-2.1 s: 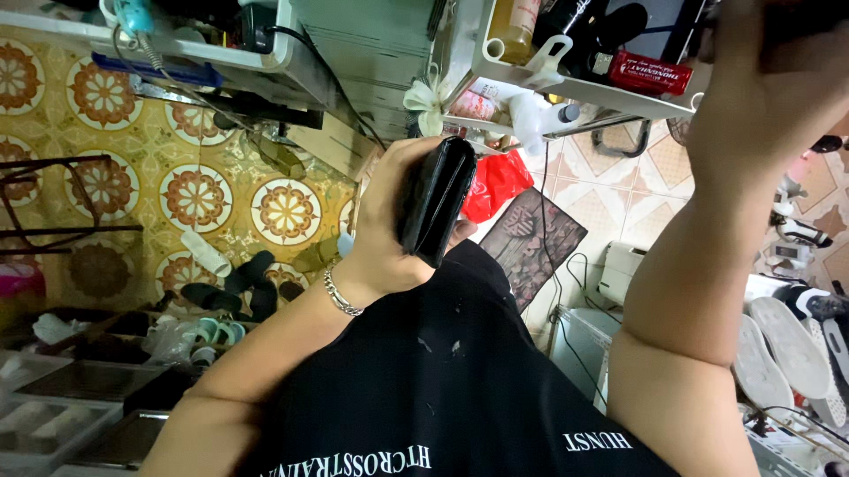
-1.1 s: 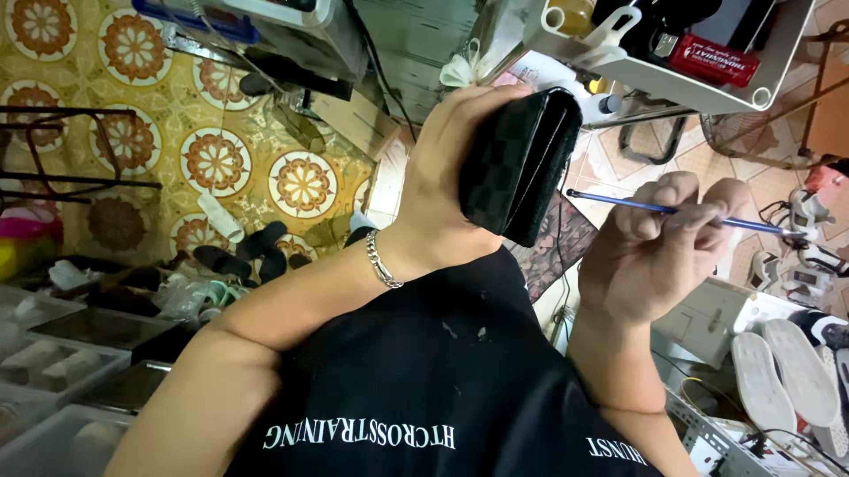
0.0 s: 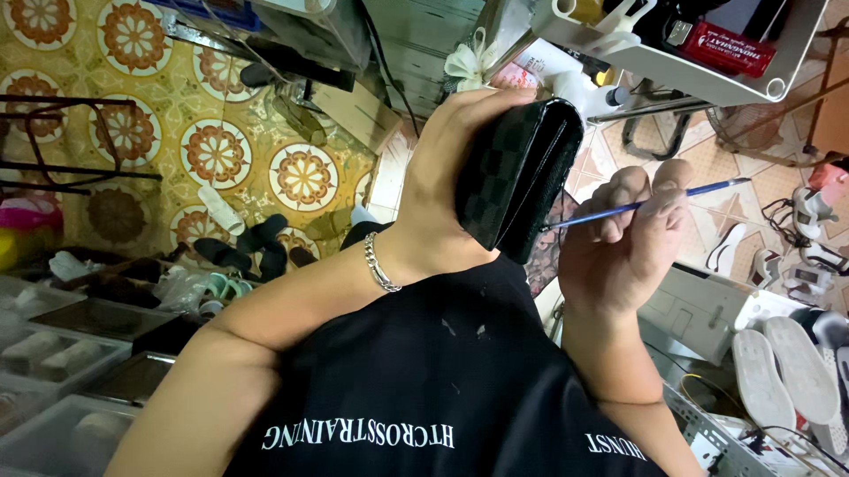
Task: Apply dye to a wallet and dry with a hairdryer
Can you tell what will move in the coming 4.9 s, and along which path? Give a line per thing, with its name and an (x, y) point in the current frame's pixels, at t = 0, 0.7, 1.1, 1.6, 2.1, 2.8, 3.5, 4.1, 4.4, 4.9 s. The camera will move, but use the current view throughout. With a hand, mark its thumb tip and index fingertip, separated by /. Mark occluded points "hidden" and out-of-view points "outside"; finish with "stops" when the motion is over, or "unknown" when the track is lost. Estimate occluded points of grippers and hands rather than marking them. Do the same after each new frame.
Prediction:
black checkered wallet: (519, 178) (520, 182) (519, 179) (496, 170) (478, 163) (506, 144) (542, 164) (531, 180) stops
thin blue paintbrush: (646, 203) (671, 202) (677, 225) (845, 98) outside outside (702, 224) (685, 232) (682, 234) (684, 245)
left hand: (526, 192)/(522, 100) (533, 196)/(526, 106) (527, 195)/(522, 106) (549, 206)/(510, 102) (529, 198)/(484, 98) (552, 183)/(511, 76) (538, 202)/(546, 94) (532, 208)/(532, 108) (530, 209)/(527, 112) (530, 209)/(525, 111)
right hand: (664, 196)/(662, 196) (686, 193)/(691, 181) (681, 209)/(688, 220) outside outside outside (710, 221)/(743, 191) (681, 224)/(704, 225) (681, 232)/(704, 219) (695, 237)/(697, 231)

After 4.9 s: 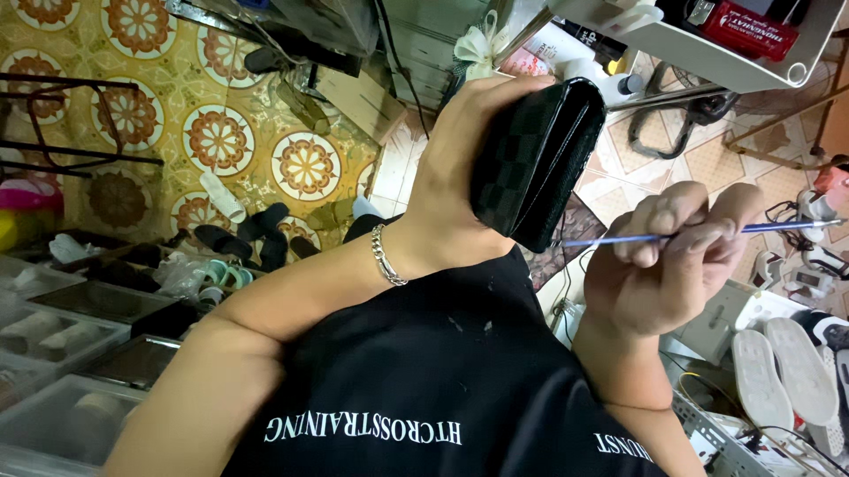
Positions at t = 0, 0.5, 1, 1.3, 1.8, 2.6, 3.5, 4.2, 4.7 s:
black checkered wallet: (537, 163) (535, 162) (536, 169) (536, 171) (538, 176) (535, 181) (536, 188) (533, 185) (497, 143)
thin blue paintbrush: (694, 233) (701, 237) (712, 219) (709, 213) (722, 216) (738, 233) (741, 208) (782, 199) (762, 194)
left hand: (540, 191)/(540, 88) (533, 189)/(539, 88) (565, 195)/(547, 91) (564, 194)/(548, 91) (555, 186)/(548, 93) (553, 176)/(536, 92) (545, 179)/(539, 100) (540, 175)/(538, 99) (538, 196)/(512, 99)
right hand: (706, 226)/(707, 220) (699, 230)/(718, 230) (728, 211)/(727, 216) (728, 207)/(740, 195) (734, 211)/(743, 211) (797, 243)/(816, 232) (813, 223)/(827, 202) (843, 224)/(830, 215) (801, 213)/(819, 198)

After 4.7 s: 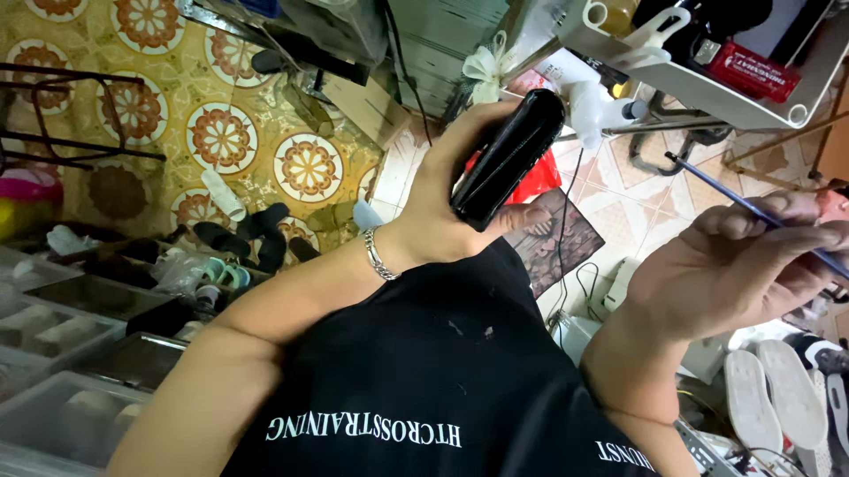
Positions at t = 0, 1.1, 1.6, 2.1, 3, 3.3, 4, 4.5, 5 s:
black checkered wallet: (508, 159) (518, 187) (512, 190) (500, 188) (483, 170) (488, 179) (513, 177) (560, 199) (549, 204)
thin blue paintbrush: (767, 219) (750, 253) (755, 229) (758, 241) outside outside outside (748, 232) (738, 237)
left hand: (547, 213)/(526, 116) (549, 226)/(546, 126) (517, 211)/(537, 124) (511, 200)/(520, 115) (525, 213)/(506, 103) (531, 211)/(517, 114) (556, 213)/(542, 98) (540, 250)/(582, 118) (577, 239)/(572, 118)
right hand: (804, 240)/(823, 226) (790, 256)/(807, 261) (801, 215)/(801, 224) (790, 251)/(823, 225) outside outside outside (767, 243)/(800, 209) (763, 244)/(806, 206)

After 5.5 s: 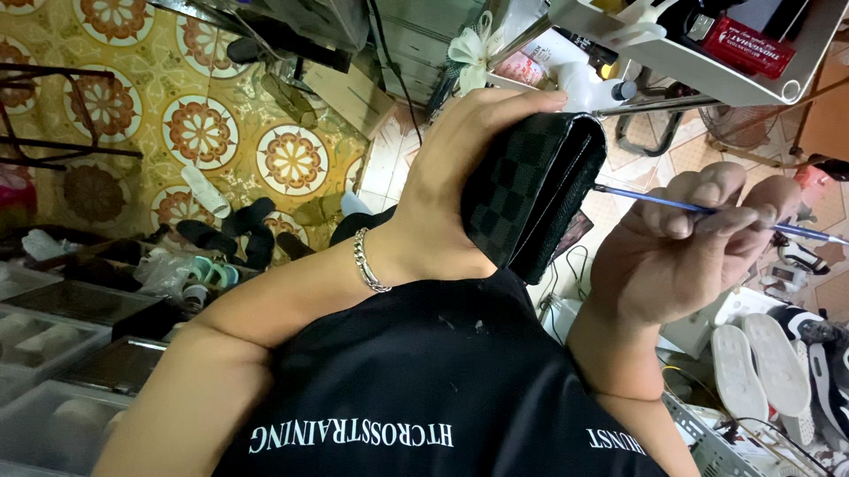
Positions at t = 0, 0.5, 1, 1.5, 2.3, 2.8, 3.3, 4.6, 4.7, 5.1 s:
thin blue paintbrush: (722, 213) (730, 221) (732, 224) (734, 230) (734, 220) (742, 215) (737, 218) (731, 195) (731, 193) (746, 188)
left hand: (546, 225)/(553, 105) (550, 229)/(554, 105) (536, 224)/(551, 107) (534, 219)/(549, 107) (513, 233)/(542, 113) (531, 229)/(547, 114) (527, 245)/(549, 114) (517, 210)/(538, 107) (511, 210)/(536, 107) (520, 210)/(537, 105)
right hand: (740, 218)/(772, 188) (765, 231)/(799, 191) (760, 225)/(802, 201) (765, 242)/(788, 228) (777, 231)/(795, 220) (779, 221)/(804, 213) (783, 221)/(792, 225) (781, 195)/(800, 196) (784, 196)/(805, 190) (805, 198)/(802, 188)

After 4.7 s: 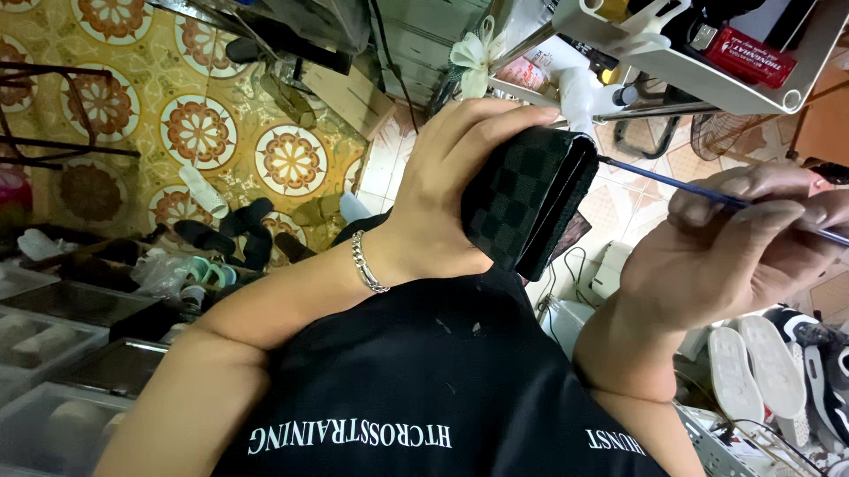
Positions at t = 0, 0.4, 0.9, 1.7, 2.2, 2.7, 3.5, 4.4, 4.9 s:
black checkered wallet: (529, 201) (530, 201) (534, 204) (484, 179) (436, 172) (453, 193) (439, 190) (335, 155) (281, 163)
thin blue paintbrush: (736, 203) (751, 198) (748, 190) (804, 184) (764, 217) (661, 194) (650, 196) (829, 16) (783, 80)
left hand: (519, 218)/(545, 117) (527, 219)/(547, 115) (548, 222)/(550, 119) (510, 207)/(505, 107) (484, 220)/(457, 106) (460, 237)/(480, 124) (434, 253)/(470, 125) (386, 183)/(339, 113) (335, 184)/(275, 124)
right hand: (790, 207)/(810, 201) (810, 209)/(807, 199) (814, 188)/(801, 188) outside (771, 229)/(757, 226) (542, 200)/(539, 153) (538, 198)/(553, 143) (782, 34)/outside (848, 29)/(832, 66)

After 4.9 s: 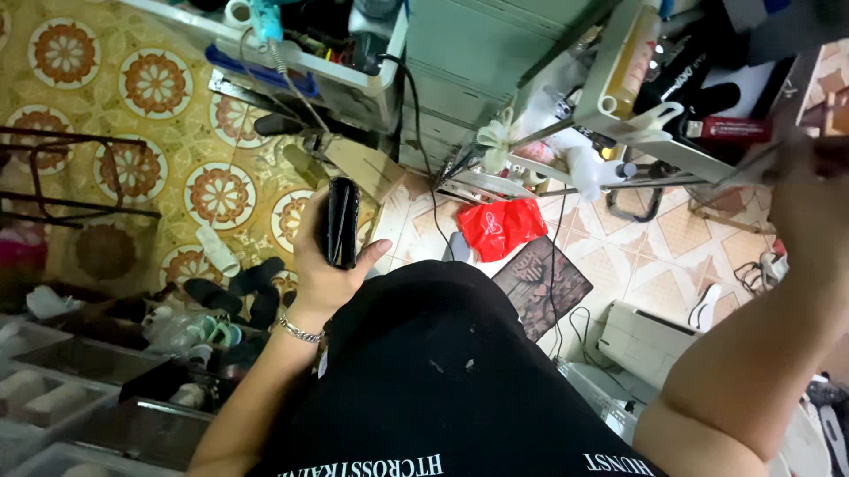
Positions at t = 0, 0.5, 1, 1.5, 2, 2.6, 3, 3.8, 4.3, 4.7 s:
black checkered wallet: (340, 223) (301, 231) (280, 222) (268, 216) (154, 259) (142, 256) (103, 263) (112, 271) (111, 263) (119, 257)
turquoise hairdryer: (267, 16) (267, 16) (267, 16) (267, 16) (267, 16) (267, 16) outside (276, 100) (272, 93) (301, 136)
left hand: (385, 241)/(337, 190) (353, 250)/(305, 202) (327, 235)/(287, 185) (318, 230)/(278, 183) (204, 261)/(149, 224) (195, 251)/(128, 228) (149, 238)/(59, 234) (154, 278)/(43, 257) (157, 277)/(42, 246) (177, 255)/(78, 238)
right hand: (800, 123)/(793, 149) (833, 191)/(817, 172) (813, 271)/(797, 270) (612, 253)/(631, 230) (452, 36)/outside (307, 52)/(323, 14) (275, 7)/outside (316, 167)/(308, 143) (326, 163)/(310, 136) (336, 201)/(327, 179)

